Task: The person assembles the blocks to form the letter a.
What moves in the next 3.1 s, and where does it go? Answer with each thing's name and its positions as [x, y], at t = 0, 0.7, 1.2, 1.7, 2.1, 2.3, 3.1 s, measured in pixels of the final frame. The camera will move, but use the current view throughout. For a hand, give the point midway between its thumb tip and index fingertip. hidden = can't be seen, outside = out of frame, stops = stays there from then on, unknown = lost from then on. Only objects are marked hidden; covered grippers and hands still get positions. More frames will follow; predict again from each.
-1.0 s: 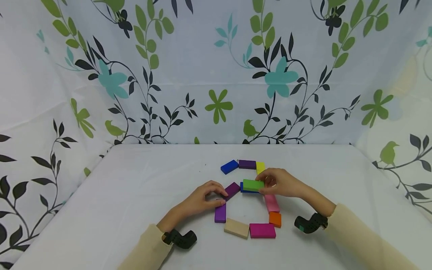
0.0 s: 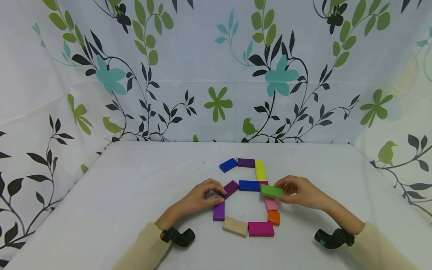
green rectangular block: [271, 191] [287, 200] [291, 206] [290, 206] [293, 210] [294, 215] [292, 222]
right hand: [272, 193] [288, 202] [292, 208] [285, 206] [288, 210] [289, 214] [288, 221]

